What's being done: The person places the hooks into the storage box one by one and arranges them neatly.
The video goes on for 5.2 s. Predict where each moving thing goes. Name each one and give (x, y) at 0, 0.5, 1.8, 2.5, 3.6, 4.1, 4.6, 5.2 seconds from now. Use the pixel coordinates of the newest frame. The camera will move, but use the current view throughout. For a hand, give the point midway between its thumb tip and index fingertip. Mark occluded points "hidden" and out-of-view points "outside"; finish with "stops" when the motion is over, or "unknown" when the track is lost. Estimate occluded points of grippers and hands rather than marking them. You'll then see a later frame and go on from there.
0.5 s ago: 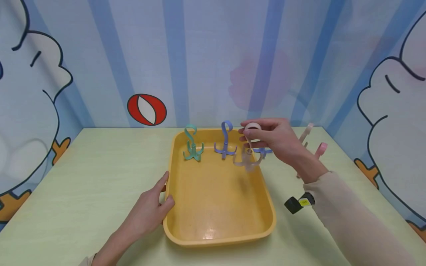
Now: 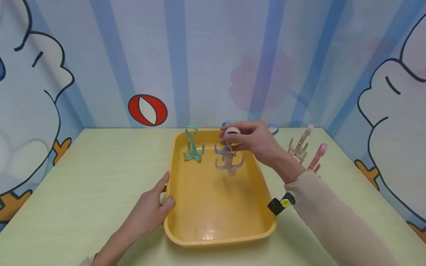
beige plastic hook: (230, 154) (216, 156) (195, 164) (192, 166) (189, 166) stops
right hand: (222, 135) (208, 137) (188, 148) (185, 149) (180, 150) (184, 147) (198, 141) (214, 140)

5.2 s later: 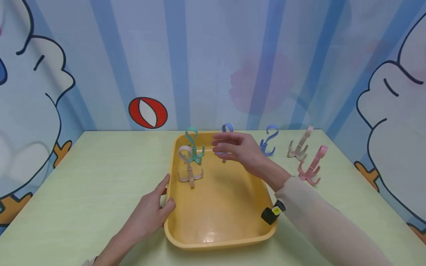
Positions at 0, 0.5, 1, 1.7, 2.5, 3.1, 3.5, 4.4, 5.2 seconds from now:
right hand: (214, 141) (224, 140) (232, 139) (243, 141) (259, 143) (268, 146) (274, 147) (282, 150) (289, 152)

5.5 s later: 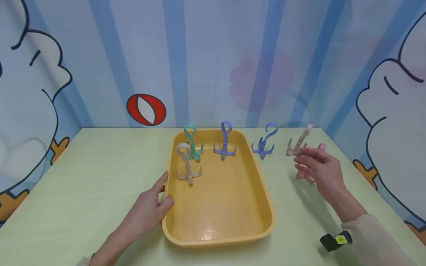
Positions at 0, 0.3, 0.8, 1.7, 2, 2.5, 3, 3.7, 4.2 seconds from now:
right hand: (292, 150) (295, 150) (298, 151) (318, 152) (321, 149) (310, 146) (307, 145) stops

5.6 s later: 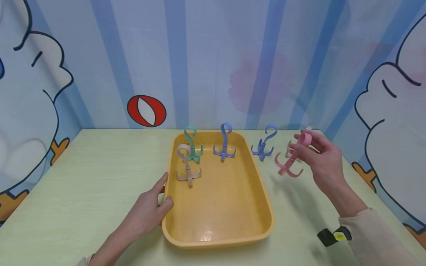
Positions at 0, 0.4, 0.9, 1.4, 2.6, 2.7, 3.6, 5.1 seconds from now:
pink plastic hook: (293, 157) (290, 157) (287, 155) (283, 153) (264, 153) (262, 153) (251, 156) (236, 154)
right hand: (289, 137) (286, 138) (284, 134) (279, 131) (261, 131) (260, 131) (249, 136) (231, 134)

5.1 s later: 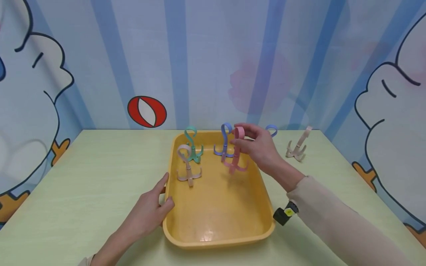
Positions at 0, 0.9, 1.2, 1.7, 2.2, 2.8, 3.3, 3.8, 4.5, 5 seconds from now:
pink plastic hook: (236, 154) (227, 156) (225, 157) (224, 160) stops
right hand: (231, 134) (222, 137) (221, 138) (219, 144) (218, 145) (217, 142) (225, 133) (243, 128) (265, 129) (269, 132)

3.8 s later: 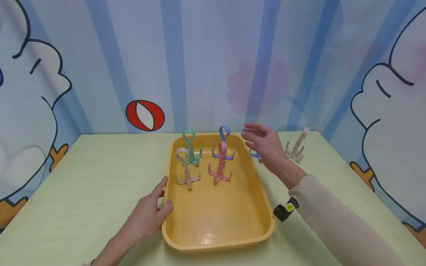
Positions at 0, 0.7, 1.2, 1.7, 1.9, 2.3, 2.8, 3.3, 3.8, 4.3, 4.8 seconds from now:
blue plastic hook: (260, 154) (260, 154) (260, 154) (260, 154) (260, 154) (260, 154) (260, 154) (260, 154) (261, 144) stops
right hand: (240, 130) (263, 131) (267, 133) (270, 134) (270, 135) (270, 135) (270, 135) (267, 133) (265, 131) (260, 130) (258, 130)

